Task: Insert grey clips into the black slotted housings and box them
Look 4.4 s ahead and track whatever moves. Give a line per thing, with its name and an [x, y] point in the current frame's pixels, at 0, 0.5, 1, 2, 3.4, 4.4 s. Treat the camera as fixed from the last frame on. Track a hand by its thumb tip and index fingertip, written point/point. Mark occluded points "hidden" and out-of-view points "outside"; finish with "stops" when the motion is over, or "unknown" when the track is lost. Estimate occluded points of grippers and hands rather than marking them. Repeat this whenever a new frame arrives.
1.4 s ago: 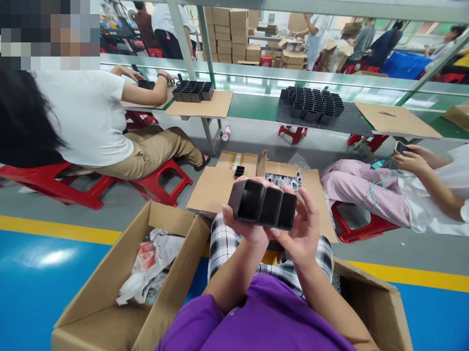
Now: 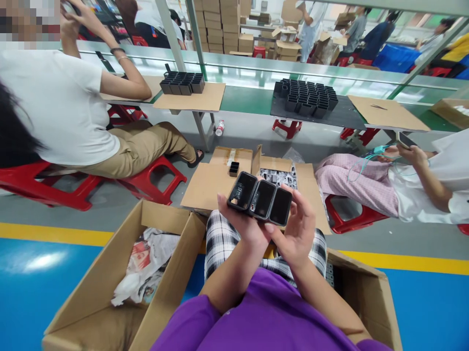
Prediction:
bunch of three black housings: [260, 200] [258, 199] [259, 198] [265, 203] [263, 202] [227, 183]
left hand: [212, 193]/[250, 177] [212, 192]/[253, 175] [214, 189]/[252, 182] [220, 189]/[251, 183] [239, 183]/[257, 186] [230, 220]/[229, 219]
right hand: [264, 226]/[295, 194] [267, 225]/[306, 192] [269, 225]/[305, 193] [265, 229]/[310, 195] [274, 213]/[266, 192] [228, 187]/[228, 181]

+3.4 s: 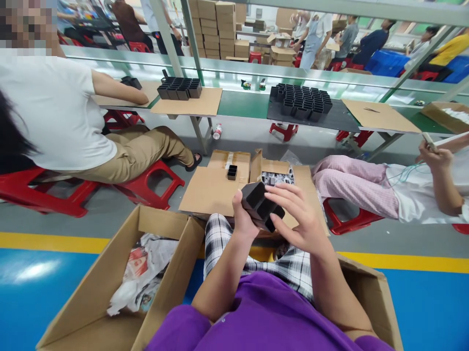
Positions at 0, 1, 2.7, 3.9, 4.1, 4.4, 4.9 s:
bunch of three black housings: [262, 206] [226, 187] [226, 170] stops
taped cardboard box flap: [256, 166] [256, 166] [266, 174] [248, 169] stops
left hand: [237, 187]/[256, 190] [230, 223]/[228, 222] [246, 230]/[248, 218] [242, 226]/[242, 223] stops
right hand: [273, 216]/[264, 195] [227, 191]/[227, 185] [263, 229]/[265, 227] [258, 198]/[259, 192] [258, 201]/[261, 200] [259, 206]/[262, 205] [257, 205]/[260, 204]

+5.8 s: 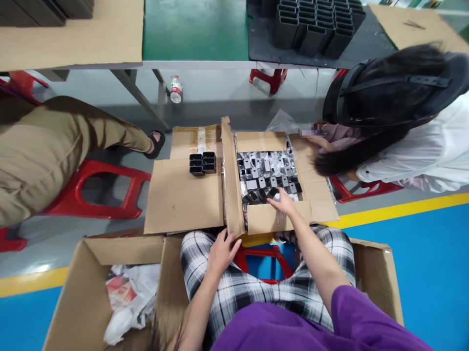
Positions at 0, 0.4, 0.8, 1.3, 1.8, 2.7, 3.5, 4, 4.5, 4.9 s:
bunch of four black housings: [256, 197] [256, 197] [258, 196] [251, 197] [253, 195] [262, 216] [329, 255] [330, 293] [340, 293] [337, 293]
taped cardboard box flap: [232, 178] [232, 179] [232, 179] [232, 178] [232, 178] [231, 180] [262, 202] stops
left hand: [237, 240]/[235, 236] [238, 240]/[235, 236] [238, 240]/[234, 236] [238, 240]/[234, 237] [238, 239]/[235, 236] [240, 239]/[237, 233] [255, 262]/[256, 251] outside outside outside
right hand: [270, 201]/[275, 191] [272, 218]/[273, 210] [271, 198]/[270, 186] [247, 198]/[260, 183] [251, 203]/[257, 188] [263, 214]/[270, 205] [331, 252]/[332, 228] [329, 287]/[329, 251] [338, 286]/[338, 252] [335, 287]/[335, 251]

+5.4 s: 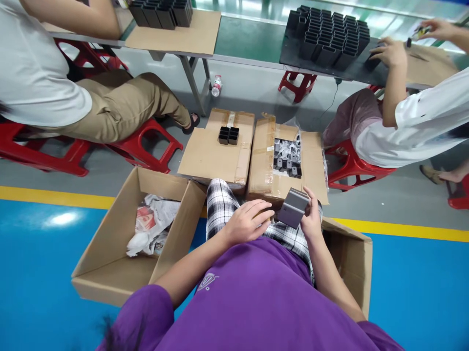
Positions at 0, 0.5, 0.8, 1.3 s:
bunch of four black housings: [294, 208] [273, 206] [261, 225] [259, 224]
left hand: [268, 221]/[274, 214] [256, 194]/[272, 204] [258, 205]/[271, 213] [256, 204]/[271, 214]
right hand: [292, 207]/[304, 187] [271, 217]/[275, 188] [259, 227]/[262, 195] [253, 230]/[265, 191]

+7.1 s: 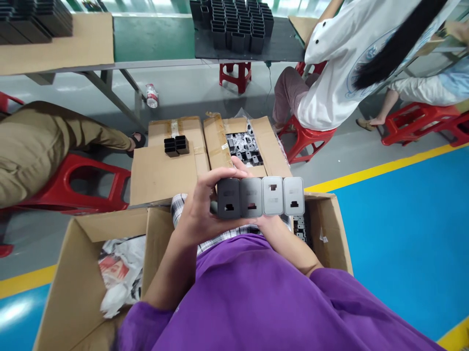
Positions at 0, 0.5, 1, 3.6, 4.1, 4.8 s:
bunch of four black housings: [260, 197] [266, 197] [313, 177] [311, 172] [310, 172] [320, 172]
left hand: [255, 228]/[236, 174] [262, 228]/[243, 175] [294, 209]/[295, 128] [312, 203]/[320, 143] [314, 201]/[316, 143] [293, 195]/[295, 99]

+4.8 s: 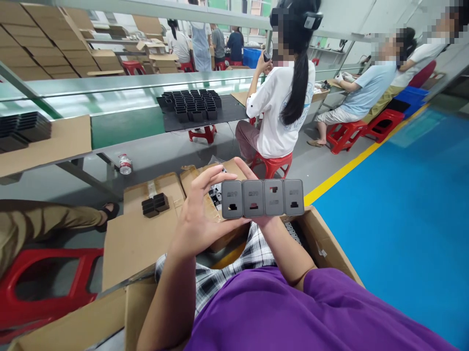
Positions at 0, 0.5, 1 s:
left hand: [248, 219]/[223, 168] [257, 229]/[227, 173] [257, 230]/[227, 175]

